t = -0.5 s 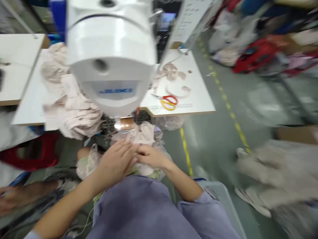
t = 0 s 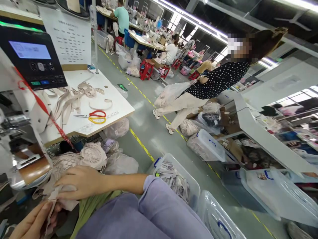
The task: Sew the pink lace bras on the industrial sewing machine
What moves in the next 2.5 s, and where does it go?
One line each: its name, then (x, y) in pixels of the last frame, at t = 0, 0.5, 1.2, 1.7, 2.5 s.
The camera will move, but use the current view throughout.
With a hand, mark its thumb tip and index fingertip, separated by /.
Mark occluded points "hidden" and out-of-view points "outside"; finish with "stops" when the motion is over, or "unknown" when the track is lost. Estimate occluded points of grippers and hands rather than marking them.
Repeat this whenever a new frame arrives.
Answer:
pink lace bra: (62, 189) (55, 195) (52, 197) (45, 197) (34, 204)
red and yellow scissors: (94, 117) (94, 117) (93, 129) (71, 203) (66, 209)
right hand: (54, 199)/(53, 187) (52, 205)/(54, 197) (96, 126)/(93, 122) (90, 198)/(84, 188) (88, 204)/(77, 196)

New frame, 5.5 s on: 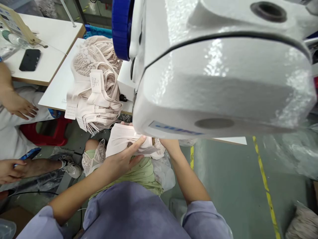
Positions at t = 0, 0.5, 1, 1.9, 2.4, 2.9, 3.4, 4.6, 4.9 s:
pink lace bra: hidden (135, 141) (132, 142) (140, 144) (144, 162) (150, 169) (153, 148) hidden hidden
pink lace bra: (94, 159) (94, 159) (94, 159) (94, 159) (94, 159) (94, 159) (94, 159) (158, 169) (150, 172)

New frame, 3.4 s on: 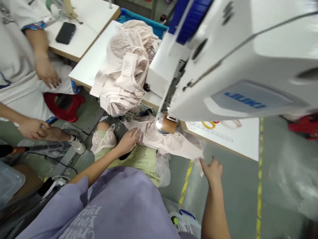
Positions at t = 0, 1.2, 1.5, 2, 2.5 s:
pink lace bra: (104, 140) (174, 156) (166, 156) (164, 156) (162, 167)
pink bra strap: hidden hidden (239, 88) (212, 111) (174, 145)
left hand: (132, 136)/(137, 130) (165, 141)/(158, 145) (164, 142)/(156, 148) (159, 141)/(160, 138) (173, 154)/(164, 160)

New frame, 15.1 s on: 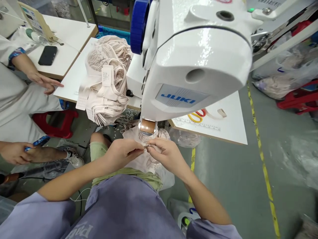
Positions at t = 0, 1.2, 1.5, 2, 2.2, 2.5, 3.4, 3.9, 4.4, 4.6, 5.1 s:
pink lace bra: (147, 159) (148, 160) (149, 161) (147, 160) (149, 153) (151, 148) (148, 147) (158, 141) (158, 140) (159, 141) (156, 141)
pink bra strap: (148, 147) (149, 149) (149, 150) (149, 145) (149, 134) (149, 128) (153, 129) hidden hidden hidden hidden
left hand: (141, 150)/(144, 150) (144, 149)/(145, 151) (145, 150)/(145, 151) (145, 145)/(139, 151) (145, 136)/(142, 141) (139, 133)/(143, 131) (136, 131)/(145, 129) (140, 133)/(144, 132) (139, 132)/(142, 136) (138, 132)/(142, 134) (136, 133)/(139, 133)
right hand: (149, 147)/(145, 149) (151, 150)/(147, 152) (149, 152)/(146, 154) (149, 146)/(147, 147) (148, 136)/(149, 139) (152, 127)/(155, 135) (153, 135)/(160, 124) (157, 124)/(154, 123) unknown

